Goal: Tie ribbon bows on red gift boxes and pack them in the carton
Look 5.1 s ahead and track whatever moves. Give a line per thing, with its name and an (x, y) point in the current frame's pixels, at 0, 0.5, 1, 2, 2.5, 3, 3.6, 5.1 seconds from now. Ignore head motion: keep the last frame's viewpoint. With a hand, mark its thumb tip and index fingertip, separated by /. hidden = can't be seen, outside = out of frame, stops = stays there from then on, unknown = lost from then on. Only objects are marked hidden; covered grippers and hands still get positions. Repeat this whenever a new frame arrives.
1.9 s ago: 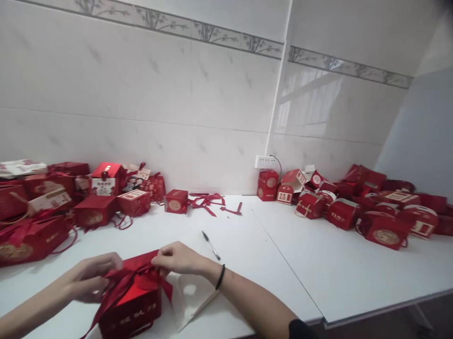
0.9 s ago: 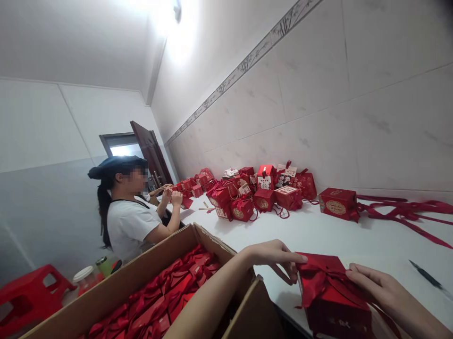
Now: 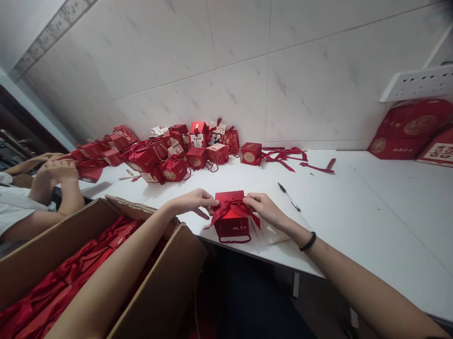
left hand: (221, 203)/(213, 211) (221, 205)/(214, 212) (219, 198)/(211, 205) (218, 196)/(214, 197) (218, 195)/(215, 195) (220, 204)/(217, 198) (218, 199)/(214, 198) (223, 199)/(220, 198)
right hand: (242, 198)/(250, 208) (243, 201)/(248, 213) (241, 207)/(252, 215) (254, 248)/(263, 252) (243, 194)/(250, 211) (238, 202)/(250, 214) (237, 202)/(249, 213) (243, 193)/(251, 206)

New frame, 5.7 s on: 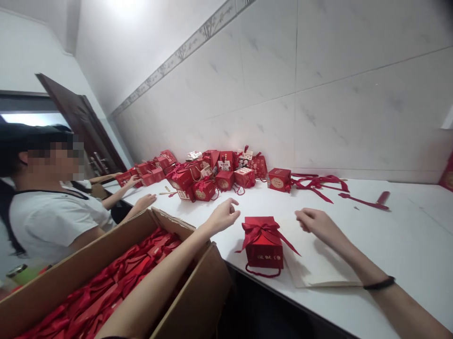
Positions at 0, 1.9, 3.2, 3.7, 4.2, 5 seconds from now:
red gift box with ribbon bow and cord handle: (263, 242) hidden (149, 233) stops
lined paper notepad: (320, 258) (320, 258) (320, 258) (302, 257) (287, 256) (306, 270)

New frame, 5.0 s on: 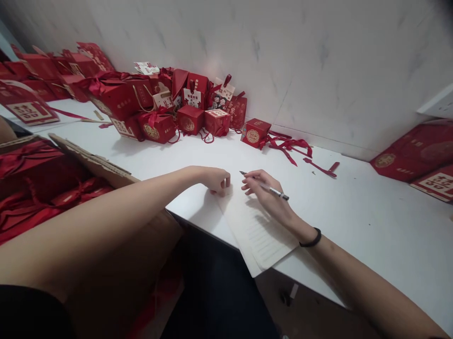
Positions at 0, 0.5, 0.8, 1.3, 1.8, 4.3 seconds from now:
small red gift box with ribbon: (117, 96) (117, 96) (117, 96) (117, 96) (117, 96) (156, 113)
black and clear pen: (265, 186) (256, 168) (248, 166) (245, 170) (245, 171) (251, 193)
lined paper notepad: (258, 229) (258, 227) (251, 220) (279, 225) stops
left hand: (222, 198)/(227, 190) (223, 196)/(221, 196) (223, 195)/(220, 195) (222, 193)/(220, 192) (222, 193)/(220, 192) (151, 125)/(132, 84)
right hand: (253, 182)/(248, 182) (241, 171)/(241, 182) (235, 178)/(245, 186) (235, 185)/(246, 191) (236, 185)/(248, 190) (233, 186)/(234, 195)

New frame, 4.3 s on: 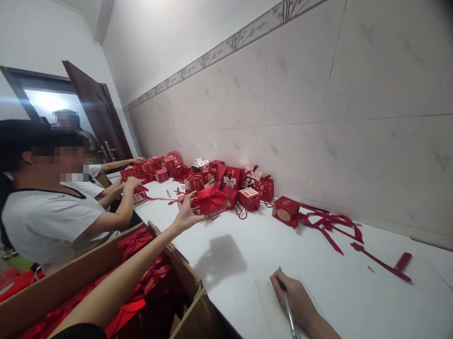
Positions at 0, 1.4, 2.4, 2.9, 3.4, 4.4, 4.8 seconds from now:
small red gift box with ribbon: (210, 201) (259, 273) (258, 273) (260, 276) (260, 280) (258, 278) (260, 275)
left hand: (209, 219)/(203, 194) (257, 261)/(256, 261) (256, 258)/(254, 262) (257, 261)/(256, 264) (259, 265)/(257, 267) (260, 270)/(258, 269) (260, 269)/(258, 271)
right hand: (272, 277)/(275, 287) (263, 243)/(261, 244) (276, 267)/(278, 268) (279, 280)/(284, 285) (286, 285)/(291, 286) (258, 285)/(257, 296) (252, 284)/(254, 297)

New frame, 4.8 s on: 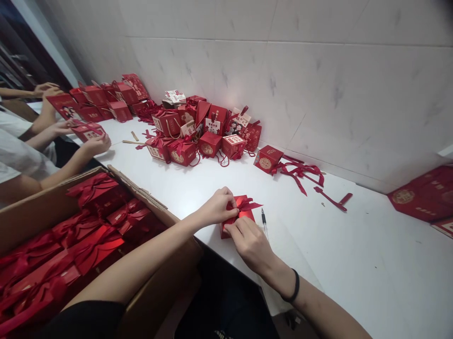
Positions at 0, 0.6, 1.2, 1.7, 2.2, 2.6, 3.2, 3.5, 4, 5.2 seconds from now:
right hand: (230, 224)/(230, 233) (244, 212)/(242, 206) (254, 216)/(262, 224) (255, 227)/(268, 233) (252, 206)/(250, 209) (249, 201)/(246, 207) (251, 203)/(246, 198) (251, 209)/(244, 202) (252, 205)/(247, 201) (249, 205)/(245, 203)

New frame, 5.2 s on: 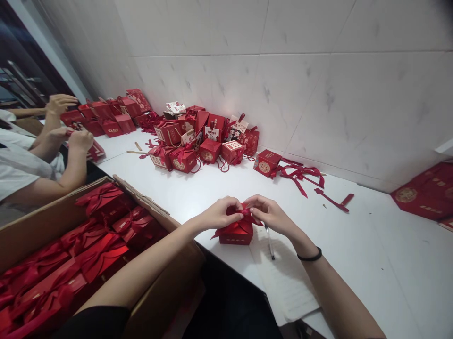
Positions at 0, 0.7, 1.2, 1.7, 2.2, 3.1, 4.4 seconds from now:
left hand: (243, 215)/(241, 215) (245, 219)/(239, 217) (244, 212)/(241, 217) (244, 211)/(240, 216) (242, 210)/(239, 215) (235, 217)/(236, 210) (221, 218)/(226, 216)
right hand: (248, 209)/(244, 206) (248, 214)/(242, 206) (250, 212)/(248, 211) (252, 213)/(249, 213) (250, 211)/(252, 216) (255, 213)/(257, 222) (254, 215)/(262, 224)

